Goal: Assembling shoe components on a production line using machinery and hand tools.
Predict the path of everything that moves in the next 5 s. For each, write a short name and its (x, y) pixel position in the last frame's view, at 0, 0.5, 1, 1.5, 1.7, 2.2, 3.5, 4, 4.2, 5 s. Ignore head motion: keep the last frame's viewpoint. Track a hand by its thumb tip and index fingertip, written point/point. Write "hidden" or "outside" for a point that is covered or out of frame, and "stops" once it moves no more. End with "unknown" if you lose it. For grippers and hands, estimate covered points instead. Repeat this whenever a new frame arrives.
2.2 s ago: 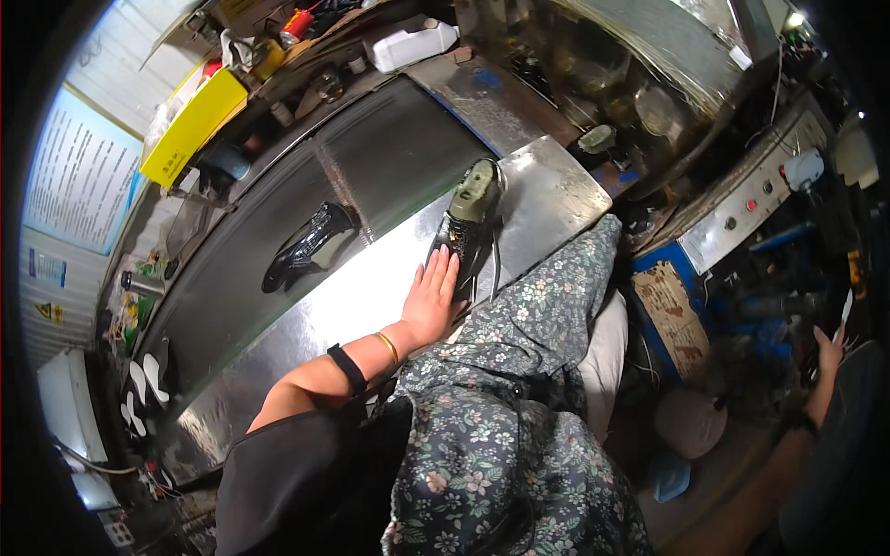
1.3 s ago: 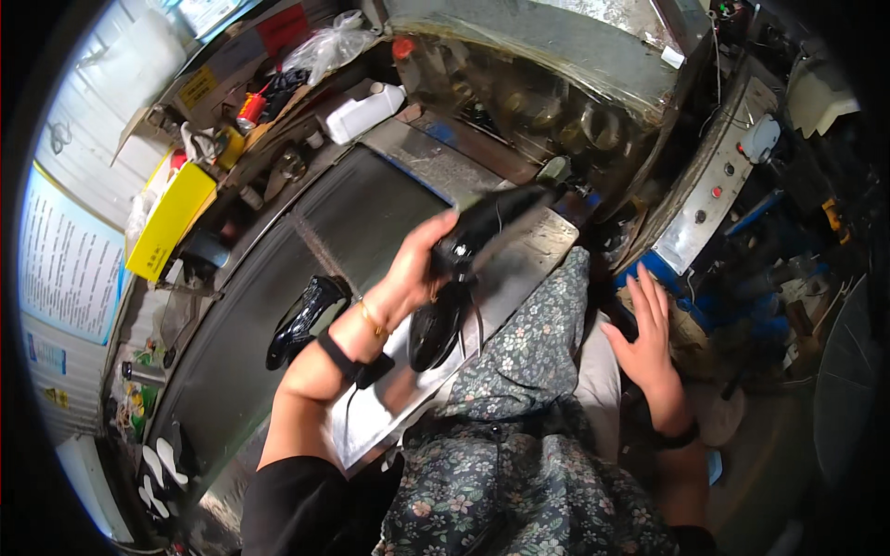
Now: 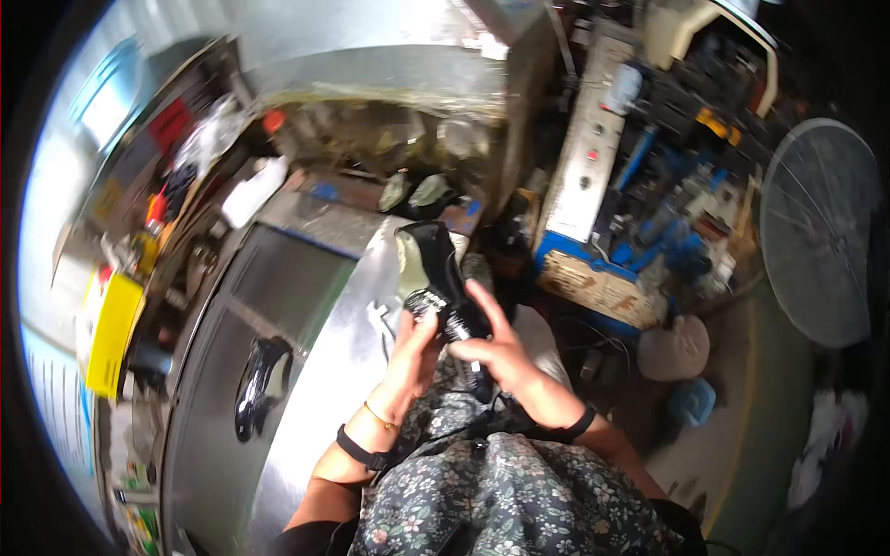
black shoe on green last: (434, 282) (740, 167) (729, 164) (708, 146) (734, 167) (677, 178) stops
black shoe on green last: (261, 386) (261, 386) (261, 386) (261, 386) (261, 386) (268, 345) (482, 357) (484, 351) (480, 354) (446, 357)
left hand: (427, 312)/(435, 296) (466, 375)/(468, 364) (472, 368)/(472, 361) (449, 373)/(451, 365) (350, 356)/(341, 342) (273, 387)/(253, 380) (483, 310)/(482, 288) (481, 314)/(475, 291) (456, 298)/(472, 296) (415, 300)/(450, 319)
right hand: (468, 346)/(469, 289) (730, 219)/(744, 178) (703, 210)/(718, 178) (699, 187)/(707, 158) (732, 181)/(739, 157) (580, 279)/(577, 265) (511, 332)/(493, 334) (483, 344)/(494, 325) (487, 350)/(493, 333) (484, 325)/(480, 322)

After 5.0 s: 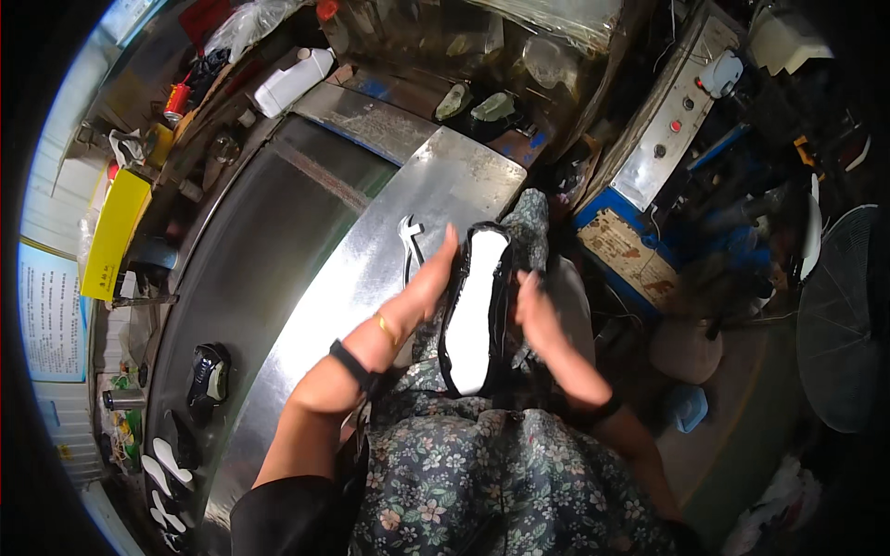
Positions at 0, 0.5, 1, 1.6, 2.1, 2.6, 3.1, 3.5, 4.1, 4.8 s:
black shoe on green last: (805, 229) (805, 229) (805, 229) (805, 207) (434, 213) (408, 88) (417, 91) stops
black shoe on green last: (476, 309) (452, 290) (445, 279) (404, 300) (404, 300) (404, 300) (361, 180) (612, 252) (816, 206) (806, 205)
left hand: (451, 228)/(484, 256) (479, 256)/(463, 248) (410, 312)/(403, 268) (454, 289)/(471, 286) (377, 207)/(403, 208) (410, 93)/(401, 81) (401, 255)/(374, 208) (446, 236)/(452, 220) (501, 333)/(507, 318) (525, 338)/(528, 319)
right hand: (521, 273)/(515, 266) (491, 211)/(479, 219) (603, 177)/(601, 170) (747, 259)/(791, 230) (564, 291)/(573, 243) (611, 359)/(617, 348) (549, 295)/(550, 281) (476, 305)/(509, 238) (798, 230)/(816, 205) (774, 208)/(793, 187)

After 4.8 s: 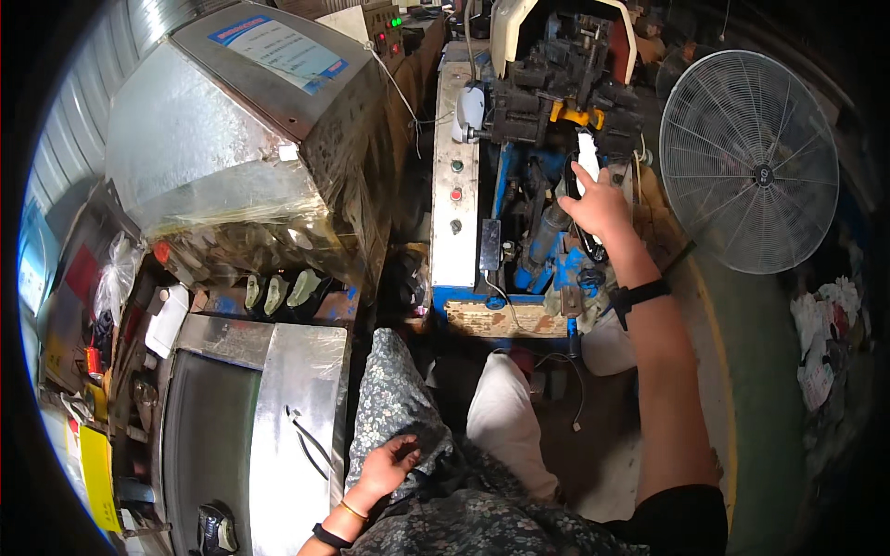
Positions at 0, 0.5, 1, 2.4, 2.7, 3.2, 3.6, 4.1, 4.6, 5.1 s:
black shoe on green last: (585, 174) (588, 152) hidden (569, 158) stops
black shoe on green last: (216, 531) (216, 531) (216, 531) (387, 473) (380, 448) (372, 454) (376, 454) (364, 455) (362, 450) (369, 459)
left hand: (415, 456)/(412, 440) (330, 471)/(325, 462) outside/(214, 555) (367, 387)/(390, 392) (370, 409)/(354, 386) (360, 418)/(351, 396) (362, 421)/(355, 388) (319, 431)/(331, 425) (349, 444)/(337, 431) (338, 394)/(345, 401)
right hand: (563, 203)/(574, 165) (555, 173)/(556, 148) unknown

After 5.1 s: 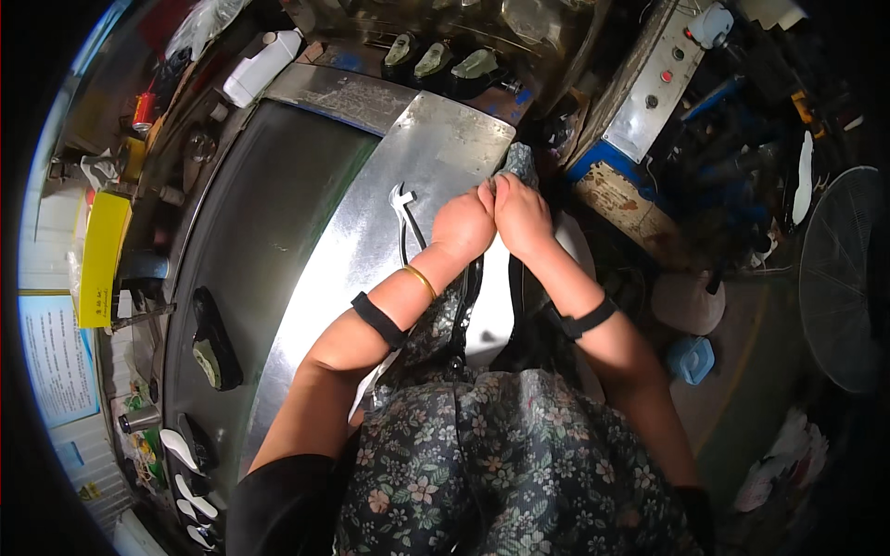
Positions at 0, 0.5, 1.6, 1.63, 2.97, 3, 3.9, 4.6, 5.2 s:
black shoe on green last: (797, 181) (797, 181) (491, 262) (480, 256) (382, 34) stops
black shoe on green last: (491, 285) (451, 257) (378, 278) (378, 278) (379, 227) (367, 234) (821, 173) (806, 150) (804, 167)
left hand: (490, 194)/(482, 205) (446, 279)/(435, 237) (408, 168)/(458, 213) (407, 172)/(455, 222) (385, 215)/(338, 183) (375, 214)/(333, 191) (497, 295)/(502, 281) (518, 304)/(519, 285) (525, 304)/(527, 283)
right hand: (501, 182)/(502, 188) (561, 140)/(541, 128) (565, 298)/(542, 287) (558, 285)/(532, 284) (543, 241)/(539, 228) (531, 242)/(524, 228) (804, 207)/(823, 181) (806, 196)/(816, 162) (782, 186)/(800, 165)

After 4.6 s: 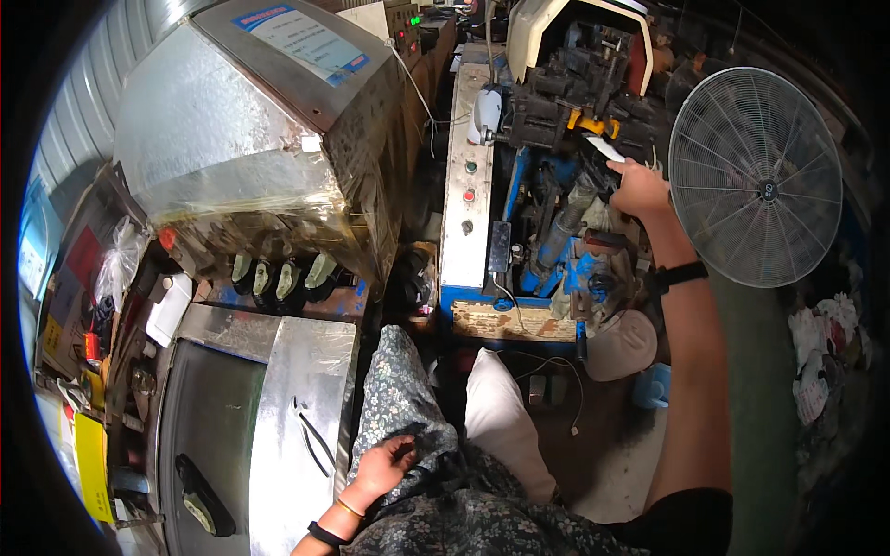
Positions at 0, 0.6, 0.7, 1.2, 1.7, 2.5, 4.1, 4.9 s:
black shoe on green last: (602, 163) (611, 178) (603, 169) hidden hidden (619, 203) stops
black shoe on green last: (203, 496) (203, 496) (203, 496) (203, 496) (203, 476) (367, 462) (394, 446) (381, 441)
left hand: (413, 457)/(409, 442) (417, 455)/(414, 438) (411, 457)/(408, 443) (265, 487)/(251, 481) (213, 482)/(221, 484) (368, 380)/(391, 386) (374, 399)/(373, 386) (326, 396)/(350, 403)
right hand: (623, 204)/(619, 163) (598, 216)/(606, 180) (593, 208)/(601, 174) unknown

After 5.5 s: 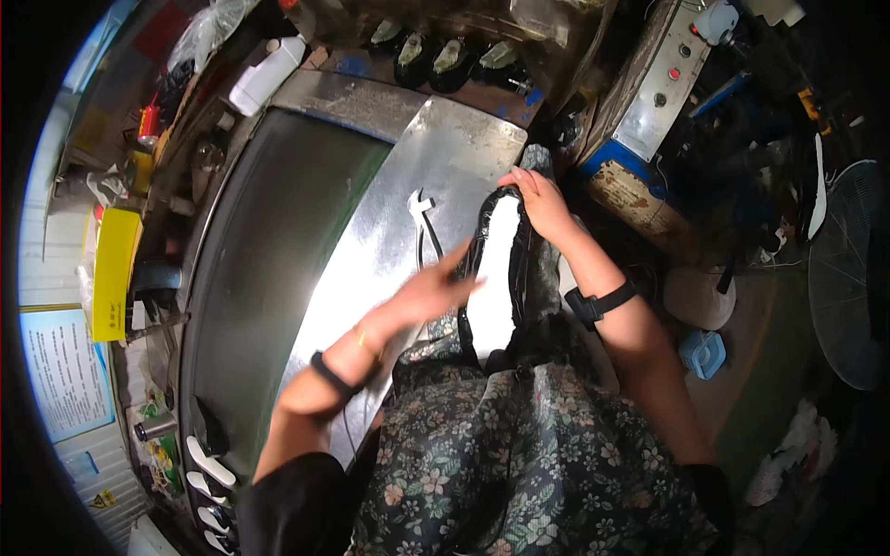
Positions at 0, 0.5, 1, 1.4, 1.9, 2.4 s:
black shoe on green last: (814, 186) (814, 186) (783, 155) (449, 160) (330, 47) (346, 18)
black shoe on green last: (496, 275) (380, 235) (386, 261) (386, 261) (386, 261) (392, 247)
left hand: (481, 271)/(473, 236) (410, 320)/(386, 263) (493, 256)/(517, 252) (382, 167)/(414, 164) (328, 68)/(298, 54) (415, 229)/(383, 185)
right hand: (512, 171)/(501, 183) (723, 149)/(725, 139) (759, 218)/(804, 188) (580, 210)/(578, 160) (639, 297)/(642, 289) (568, 258)/(566, 247)

